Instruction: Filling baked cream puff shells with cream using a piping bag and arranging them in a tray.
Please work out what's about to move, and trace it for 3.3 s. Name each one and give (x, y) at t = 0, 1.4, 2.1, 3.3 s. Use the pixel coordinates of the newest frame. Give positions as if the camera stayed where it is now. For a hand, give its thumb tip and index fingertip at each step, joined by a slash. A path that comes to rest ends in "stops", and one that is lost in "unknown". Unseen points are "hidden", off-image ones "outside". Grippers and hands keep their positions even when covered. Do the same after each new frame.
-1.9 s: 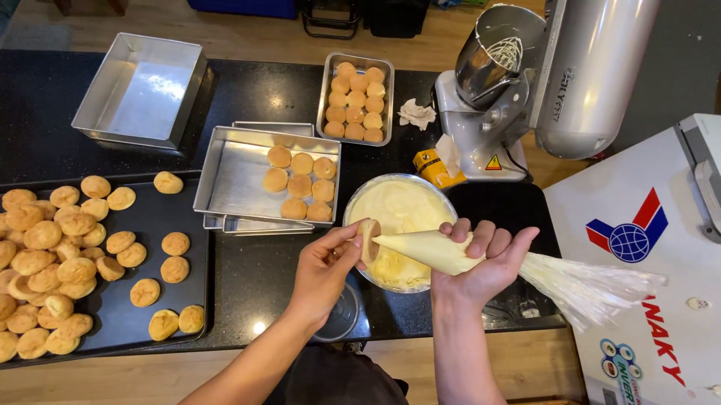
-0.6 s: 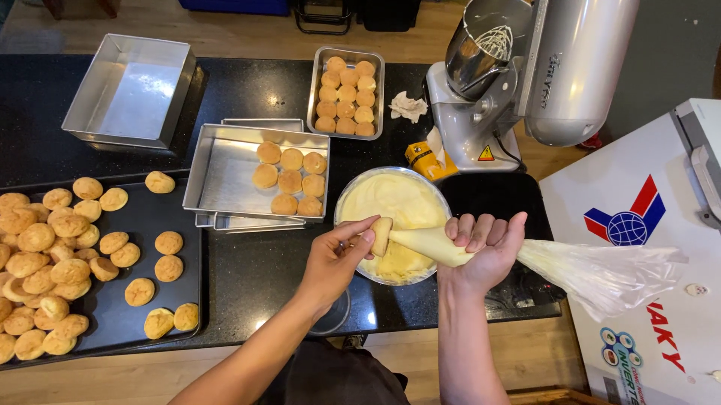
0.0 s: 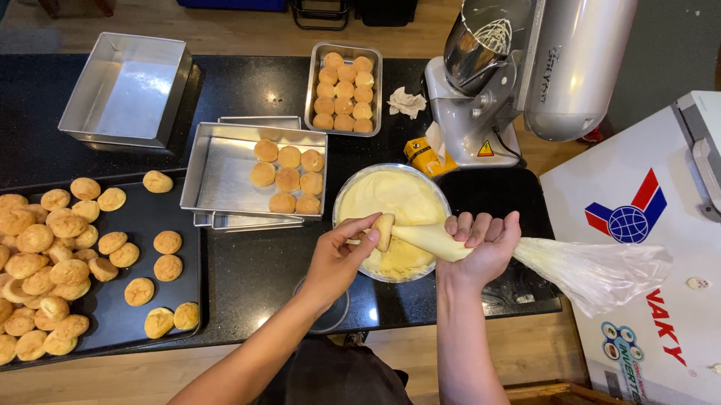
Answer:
piping bag of cream: (507, 247) (503, 259) (517, 263) (543, 302)
golden cream puff: (383, 232) (397, 243) (390, 236) (396, 255)
left hand: (378, 237)/(377, 214) (405, 266)/(390, 217) (394, 258)/(379, 212) (392, 273)/(396, 226)
right hand: (515, 213)/(488, 250) (513, 228)/(494, 264) (525, 231)/(494, 263) (557, 274)/(525, 296)

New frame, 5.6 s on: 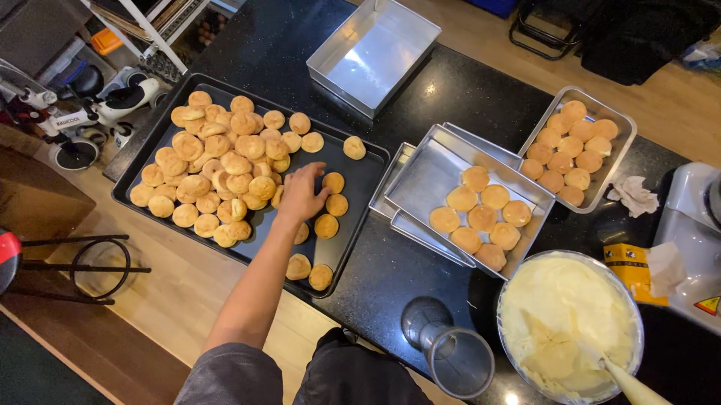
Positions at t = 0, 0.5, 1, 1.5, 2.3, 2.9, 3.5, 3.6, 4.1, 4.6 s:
golden cream puff: hidden hidden hidden hidden (622, 399) outside outside outside outside (629, 398)
left hand: (328, 192)/(326, 167) (328, 197)/(321, 183) (336, 187)/(326, 178) (332, 180)/(320, 163) (575, 369)/(577, 331) outside/(595, 353) outside/(597, 352) outside/(597, 352) outside/(596, 351) (598, 400)/(594, 346)

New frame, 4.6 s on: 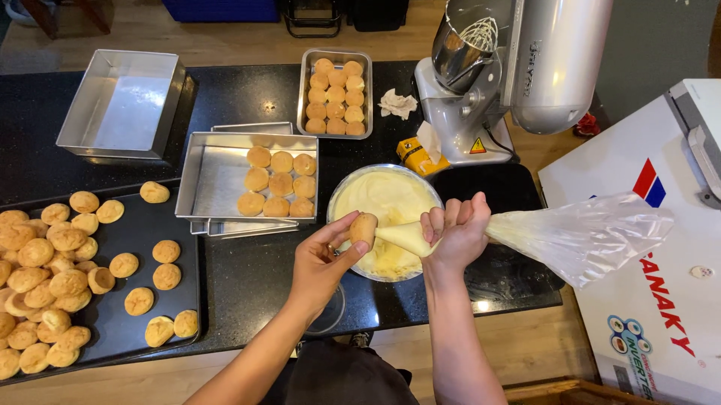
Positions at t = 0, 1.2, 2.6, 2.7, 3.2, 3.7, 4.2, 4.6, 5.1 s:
piping bag of cream: (491, 227) (533, 270) (514, 257) (508, 253) (373, 150) (374, 144) (431, 142) (434, 222) (496, 266)
golden cream puff: (363, 230) (384, 241) (235, 154) stops
golden cream puff: (74, 337) (74, 337) (74, 337) (74, 337) (74, 337) (74, 337) (74, 337) (74, 337) (111, 321)
left hand: (366, 246)/(354, 213) (398, 259)/(391, 228) (228, 163)/(230, 141) (228, 160)/(229, 144) (390, 206)/(376, 154) (395, 141)/(416, 144) (424, 163)/(462, 174) (228, 232)/(221, 212) (108, 322)/(99, 335)
right hand: (485, 195)/(464, 233) (532, 237)/(506, 258) (517, 227)/(494, 256) (509, 223)/(488, 251) (366, 196)/(377, 202) (386, 182)/(376, 199) (435, 181)/(434, 180) (452, 205)/(448, 211) (472, 241)/(446, 260)

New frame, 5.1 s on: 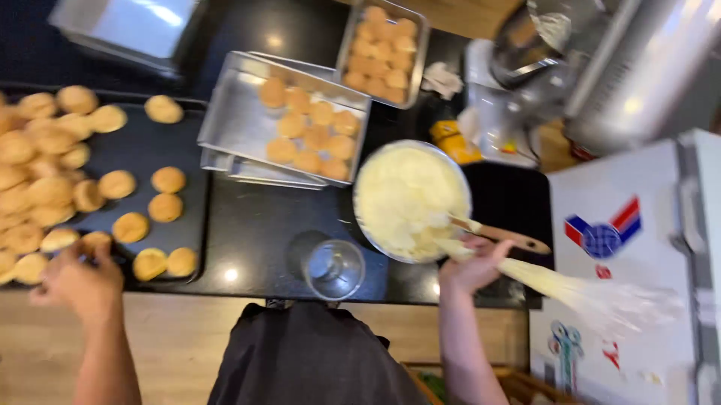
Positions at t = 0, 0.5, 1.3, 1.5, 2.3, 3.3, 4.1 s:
piping bag of cream: (530, 273) (545, 312) (541, 244) (549, 250) (554, 237) (565, 234) (568, 233)
golden cream puff: (97, 243) (111, 240) (396, 205) (411, 209) (422, 215) (453, 210) (455, 207)
left hand: (97, 244)/(86, 256) (116, 231)/(111, 236) (390, 205)/(393, 181) (417, 228)/(409, 188) (436, 243)/(425, 200) (465, 234)/(457, 193) (466, 231)/(462, 190)
right hand: (509, 244)/(479, 256) (542, 283)/(506, 285) (558, 215)/(503, 244) (569, 222)/(512, 249) (550, 197)/(515, 239) (557, 196)/(531, 229) (563, 194)/(532, 225)

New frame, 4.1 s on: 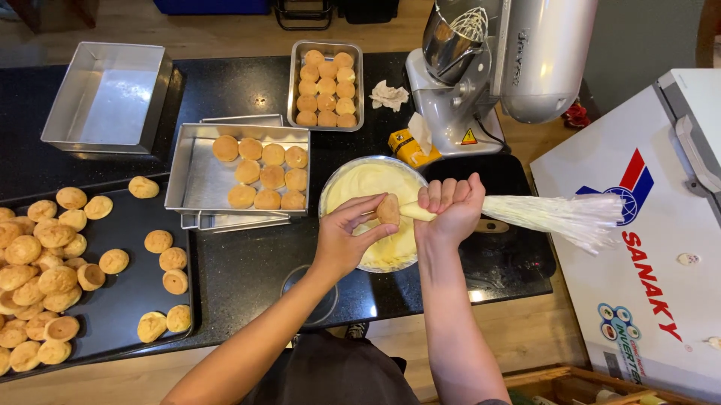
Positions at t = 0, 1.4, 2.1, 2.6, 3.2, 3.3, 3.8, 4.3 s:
piping bag of cream: (493, 208) (492, 209) (487, 215) (491, 223) (518, 253) (515, 252) (497, 243) (498, 245)
golden cream puff: (388, 210) (387, 210) (386, 218) (386, 222) (403, 241) (404, 242) (391, 239) (387, 244)
left hand: (398, 230)/(384, 193) (389, 213)/(383, 203) (393, 218)/(382, 211) (384, 222)/(382, 210) (396, 255)/(410, 237) (396, 256)/(409, 241) (392, 255)/(390, 230) (387, 260)/(383, 231)
right hand: (478, 173)/(459, 209) (474, 177)/(455, 212) (470, 186)/(449, 214) (478, 191)/(456, 220) (513, 218)/(484, 245) (510, 217)/(483, 246) (485, 209)/(460, 240) (485, 211)/(459, 243)

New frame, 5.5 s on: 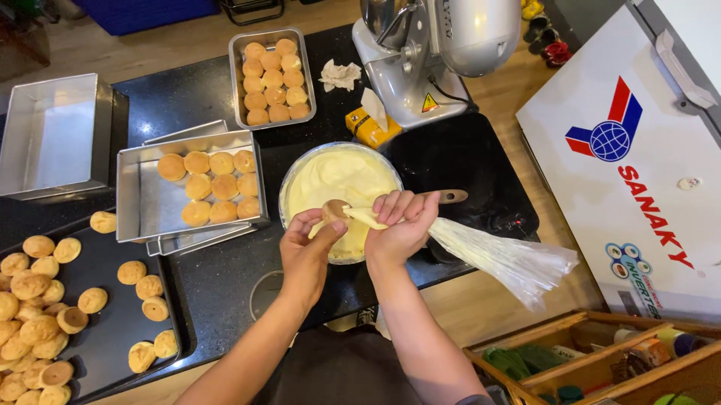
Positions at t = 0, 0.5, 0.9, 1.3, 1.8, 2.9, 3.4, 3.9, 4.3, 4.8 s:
piping bag of cream: (445, 233) (472, 261) (493, 264) (452, 239) (446, 231) (250, 288) stops
golden cream puff: (335, 213) (321, 218) (191, 211) (171, 194) stops
white paper tissue: hidden hidden hidden hidden hidden hidden hidden (363, 300) outside outside
left hand: (339, 225)/(323, 214) (314, 229)/(306, 218) (197, 214)/(181, 205) (166, 184)/(152, 196) (162, 194)/(166, 194) outside outside/(85, 213) (102, 379)/(209, 315) outside/(244, 404) outside
right hand: (439, 195)/(412, 227) (441, 221)/(415, 244) (474, 220)/(446, 249) (430, 197)/(409, 229) (420, 192)/(402, 229) (416, 259)/(409, 247) (414, 247)/(409, 239) (378, 292)/(384, 285) outside/(291, 398) outside/(328, 384)

